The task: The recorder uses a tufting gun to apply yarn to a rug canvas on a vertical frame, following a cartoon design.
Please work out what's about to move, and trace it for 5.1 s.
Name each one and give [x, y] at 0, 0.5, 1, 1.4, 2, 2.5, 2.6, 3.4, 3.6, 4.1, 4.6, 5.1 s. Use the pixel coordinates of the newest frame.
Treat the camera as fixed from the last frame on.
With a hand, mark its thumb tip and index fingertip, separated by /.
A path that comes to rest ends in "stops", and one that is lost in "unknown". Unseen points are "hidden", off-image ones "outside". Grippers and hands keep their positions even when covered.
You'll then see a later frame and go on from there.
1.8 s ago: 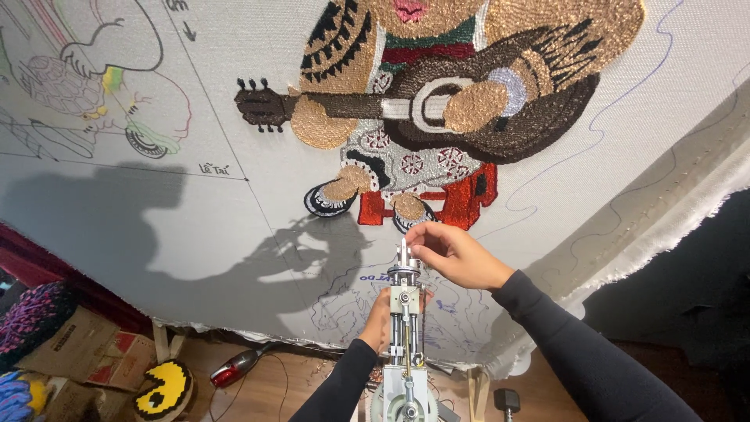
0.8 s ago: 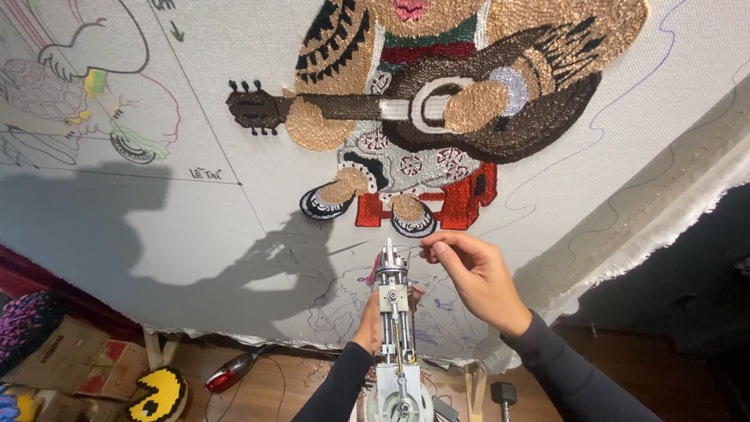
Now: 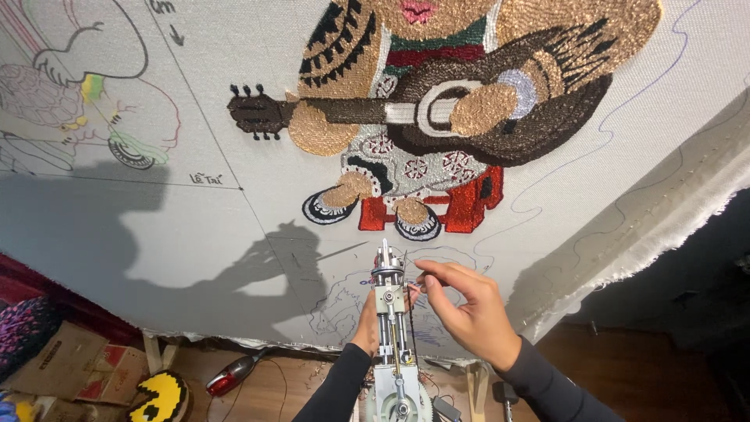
thin wire yarn threader: [412, 279] [412, 270] [413, 276] [409, 268] [404, 262] [393, 257] [392, 259] hidden hidden hidden hidden [423, 250]
left hand: [384, 285]/[406, 286] [389, 284]/[410, 287] [409, 296]/[413, 295] [394, 288]/[410, 290] [414, 298]/[415, 298] [405, 292]/[413, 293] [402, 290]/[412, 292] [399, 286]/[410, 288] [395, 285]/[411, 289] [399, 289]/[414, 291] [406, 288]/[418, 292] [397, 287]/[416, 289]
right hand: [429, 282]/[420, 262] [424, 288]/[419, 263] [431, 278]/[423, 264] [418, 295]/[413, 270] [420, 284]/[412, 261] [409, 271]/[400, 253] [409, 275]/[399, 256] [404, 260]/[398, 240] [404, 259]/[397, 238] [399, 258]/[394, 243] [406, 246]/[391, 246] [434, 259]/[431, 261]

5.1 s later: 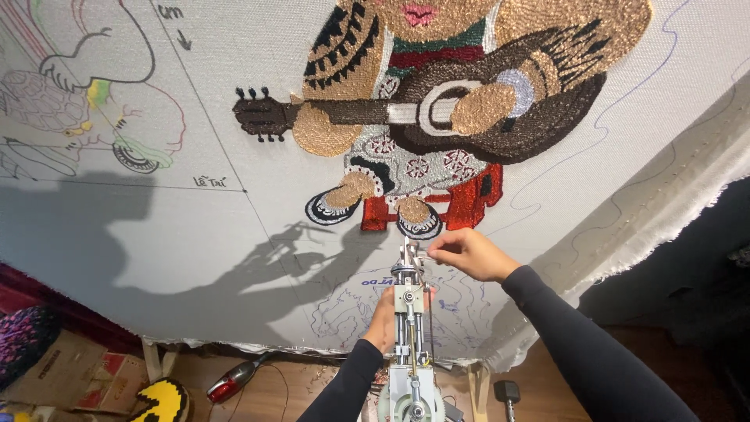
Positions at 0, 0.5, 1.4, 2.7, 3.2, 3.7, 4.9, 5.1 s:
thin wire yarn threader: [423, 247] [446, 278] [445, 287] [609, 181] [602, 188] [599, 188] [595, 203] [595, 203]
small metal scissors: hidden hidden hidden hidden hidden hidden [552, 243] [592, 226]
strand of brown yarn: hidden [428, 324] [443, 326] [438, 332] [436, 336] [438, 337] [448, 343] [449, 343]
left hand: [398, 285]/[417, 287] [407, 285]/[427, 287] [410, 284]/[425, 288] [417, 305]/[421, 311] [416, 308]/[419, 315] [414, 302]/[419, 303] [427, 297]/[437, 294] [409, 286]/[432, 292]
right hand: [434, 256]/[431, 259] [462, 283]/[460, 287] [455, 286]/[450, 291] [615, 181]/[615, 180] [607, 186]/[607, 190] [605, 186]/[605, 188] [543, 259]/[548, 258] [590, 235]/[594, 240]

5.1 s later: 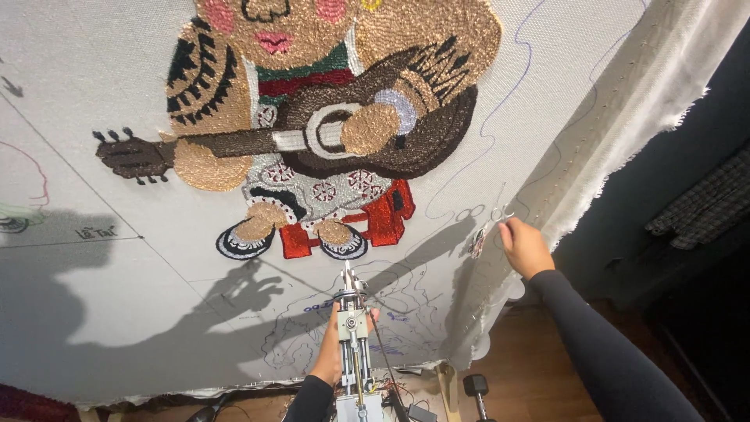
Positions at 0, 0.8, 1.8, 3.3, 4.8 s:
tufting gun: [357, 395] [342, 395] [339, 395] [341, 394] [335, 337]
small metal scissors: [500, 217] [507, 197] [513, 187] [508, 183] [487, 196]
strand of brown yarn: [383, 354] [368, 349] [364, 348] [367, 347] [387, 259]
left hand: [337, 302]/[363, 304] [339, 310]/[347, 307] [329, 309]/[341, 307] [334, 311]/[343, 308] [291, 288]/[273, 270]
right hand: [500, 225]/[505, 229] [501, 202]/[499, 216] [506, 196]/[503, 200] [507, 182]/[512, 181] [430, 268]/[421, 279]

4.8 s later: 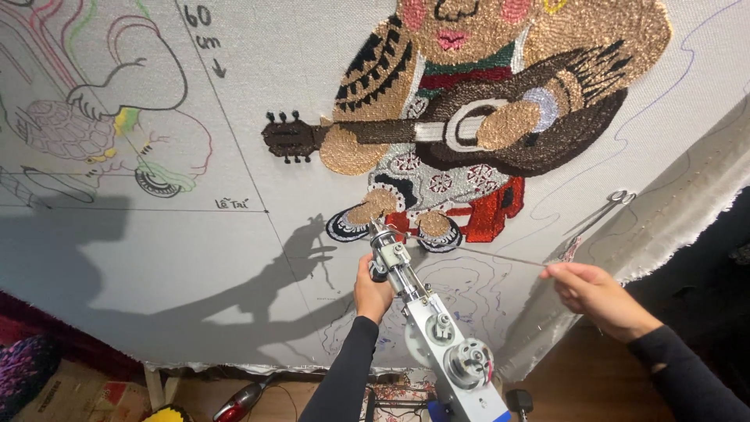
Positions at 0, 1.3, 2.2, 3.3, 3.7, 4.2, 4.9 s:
tufting gun: [436, 328] [440, 316] [460, 379] [436, 389] [384, 329] [445, 348] [434, 334]
strand of brown yarn: [504, 257] [605, 303] [555, 320] [566, 339] outside outside [591, 340]
left hand: [393, 276]/[375, 256] [383, 270]/[366, 258] [456, 328]/[453, 324] [440, 323]/[438, 315] [378, 284]/[380, 281] [415, 297]/[416, 298] [403, 288]/[401, 291]
right hand: [555, 271]/[541, 281] [744, 351]/[731, 359] [611, 294]/[596, 303] [609, 345]/[611, 342] outside unknown

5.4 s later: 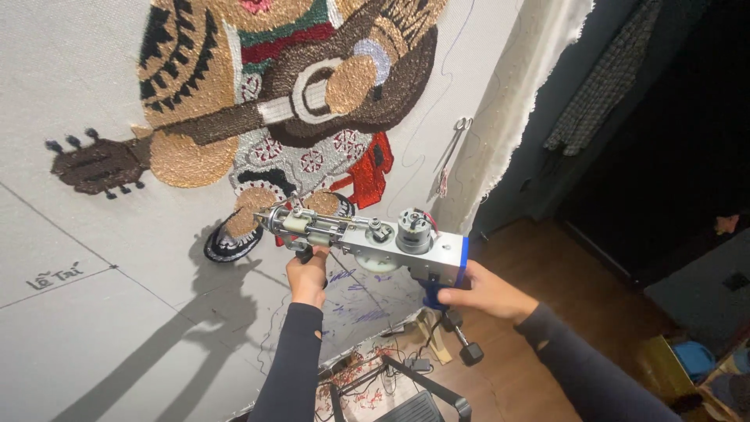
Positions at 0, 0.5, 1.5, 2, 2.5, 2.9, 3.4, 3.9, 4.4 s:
tufting gun: [375, 240] [399, 233] [419, 184] [389, 175] [384, 167] [385, 168] [382, 164] [349, 168] [344, 172]
strand of brown yarn: [410, 266] [347, 295] [351, 266] [327, 275] [319, 277] [317, 277] [316, 277] [313, 280] [298, 279]
left hand: [326, 248]/[323, 250] [339, 238]/[338, 237] [352, 190]/[347, 194] [330, 182]/[328, 185] [327, 180]/[322, 186] [328, 181]/[321, 189] [327, 180]/[320, 187] [315, 170]/[311, 174] [312, 168]/[308, 166]
right hand: [443, 297]/[428, 267] [444, 288]/[441, 271] [433, 245]/[432, 241] [403, 231]/[402, 227] [394, 225]/[395, 220] [393, 223]/[393, 218] [390, 219]/[394, 218] [341, 224]/[351, 231] [334, 225]/[345, 232]

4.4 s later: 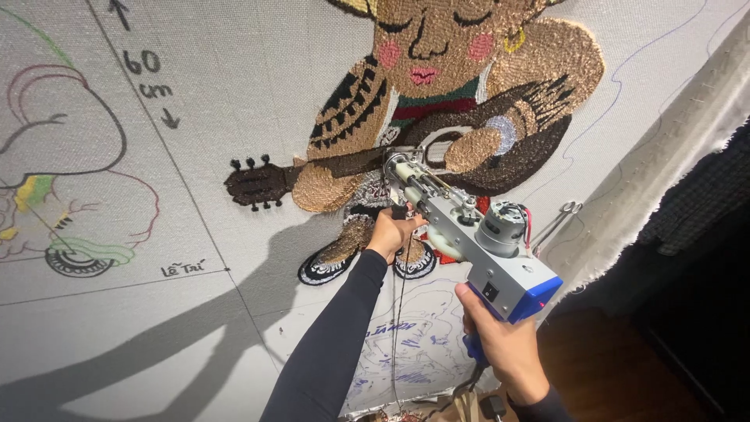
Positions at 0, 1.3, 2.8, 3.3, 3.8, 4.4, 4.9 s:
tufting gun: [466, 234] [485, 235] [505, 251] [485, 242] [468, 238] stops
strand of brown yarn: [397, 322] [402, 316] [414, 326] [411, 323] [400, 317] [404, 311] [412, 311]
left hand: [426, 217]/[421, 213] [429, 216]/[422, 212] [443, 243]/[437, 240] [433, 230]/[425, 230] [417, 221]/[413, 221] [421, 218]/[417, 219] [422, 215]/[416, 214]
right hand: [461, 290]/[468, 299] [482, 291]/[488, 298] [512, 312]/[515, 314] [485, 295]/[493, 300] [461, 290]/[467, 299] stops

